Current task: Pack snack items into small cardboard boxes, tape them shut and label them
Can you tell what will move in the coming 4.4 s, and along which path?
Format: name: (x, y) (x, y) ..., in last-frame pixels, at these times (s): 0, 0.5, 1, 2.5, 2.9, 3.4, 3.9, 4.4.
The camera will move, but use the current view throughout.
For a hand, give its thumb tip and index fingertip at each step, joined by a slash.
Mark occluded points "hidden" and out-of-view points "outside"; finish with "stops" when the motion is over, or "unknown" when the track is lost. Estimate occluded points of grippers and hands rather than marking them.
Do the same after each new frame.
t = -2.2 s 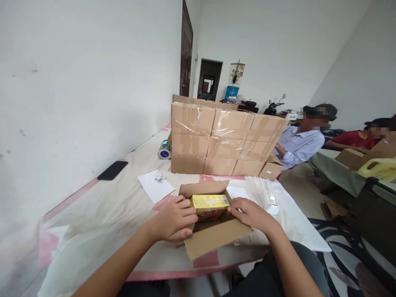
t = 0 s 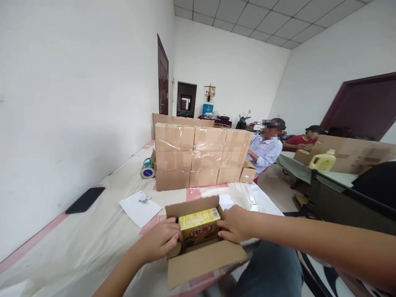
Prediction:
small brown cardboard box: (200, 239) (193, 245) (196, 236) (195, 235) (184, 216) (187, 217) (192, 222) (193, 221)
left hand: (179, 235)/(179, 247) (179, 236)/(172, 246) (177, 242)/(175, 245) (174, 262)/(179, 240) (170, 214)/(172, 203) (167, 213)/(171, 211) (179, 221)/(184, 216) (183, 223)/(183, 217)
right hand: (218, 234)/(222, 227) (214, 244)/(219, 239) (215, 239)/(221, 239) (228, 243)/(213, 228) (210, 211)/(204, 205) (213, 210)/(206, 204) (262, 191)/(260, 193) (257, 194)/(258, 201)

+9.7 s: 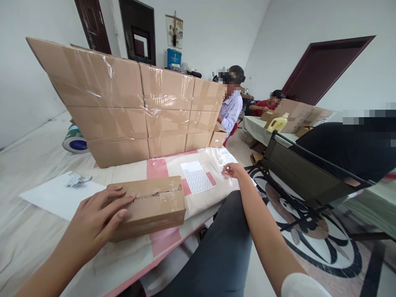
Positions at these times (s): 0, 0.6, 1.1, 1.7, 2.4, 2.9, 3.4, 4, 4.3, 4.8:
right hand: (223, 163)/(223, 166) (224, 164)/(223, 167) (224, 163)/(224, 166) (224, 167)/(224, 170) (225, 165)/(226, 170) (225, 167)/(226, 170) (226, 163)/(228, 166) (225, 169)/(226, 175) (225, 174)/(226, 176) (224, 166)/(228, 174)

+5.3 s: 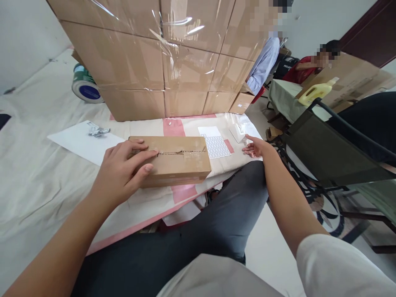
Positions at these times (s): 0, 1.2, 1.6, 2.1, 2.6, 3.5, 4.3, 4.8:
strip of clear tape: hidden hidden hidden hidden hidden (242, 143) (214, 136) (193, 138)
left hand: (150, 163)/(156, 154) (149, 164)/(156, 154) (147, 165)/(157, 154) (148, 166)/(156, 155) (148, 164)/(156, 154) (150, 164)/(157, 154) (173, 170)/(164, 156) (175, 168)/(166, 154)
right hand: (246, 135)/(249, 144) (249, 136)/(250, 144) (249, 135)/(251, 144) (247, 136)/(249, 144) (248, 136)/(250, 144) (242, 141)/(241, 144) (217, 137)/(215, 136) (195, 143)/(193, 120)

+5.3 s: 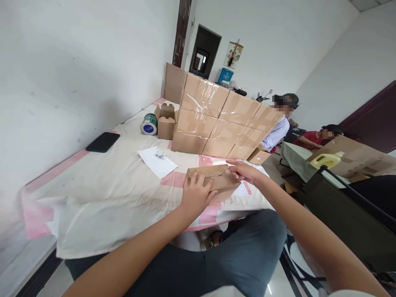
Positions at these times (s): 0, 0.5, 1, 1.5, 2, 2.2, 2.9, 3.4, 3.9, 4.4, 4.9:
small brown cardboard box: (212, 182) (208, 185) (211, 182) (229, 176) (242, 183) (243, 185) (236, 187) (234, 186) (242, 185) (232, 185) (229, 184)
strip of clear tape: (227, 172) (215, 177) (211, 183) (210, 178) hidden hidden hidden hidden hidden hidden hidden
left hand: (215, 190)/(212, 181) (215, 186)/(210, 175) (211, 189)/(208, 189) (209, 191)/(206, 179) (217, 198)/(224, 189) (217, 199)/(223, 201) (227, 186)/(230, 182) (223, 180)/(229, 176) (246, 185)/(243, 171) (234, 187)/(231, 173) (230, 183)/(230, 170)
right hand: (227, 168)/(225, 162) (217, 175)/(211, 160) (213, 185)/(204, 170) (215, 182)/(204, 165) (231, 217)/(220, 186) (237, 219)/(229, 187) (234, 184)/(231, 163) (229, 196)/(226, 167) stops

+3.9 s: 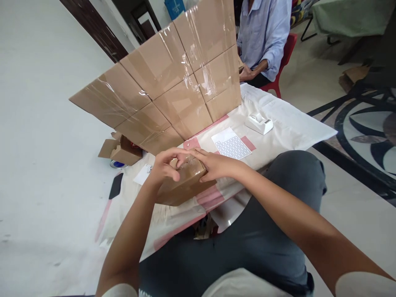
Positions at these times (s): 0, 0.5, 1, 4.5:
small brown cardboard box: (184, 179) (184, 179) (182, 179) (169, 157)
sheet of blue-bordered labels: (231, 144) (231, 144) (231, 144) (216, 153)
left hand: (182, 181)/(191, 153) (197, 174)/(197, 155) (197, 169)/(197, 150) (225, 223)/(231, 222)
right hand: (203, 181)/(186, 149) (201, 182)/(187, 153) (202, 182)/(187, 151) (207, 143)/(212, 144)

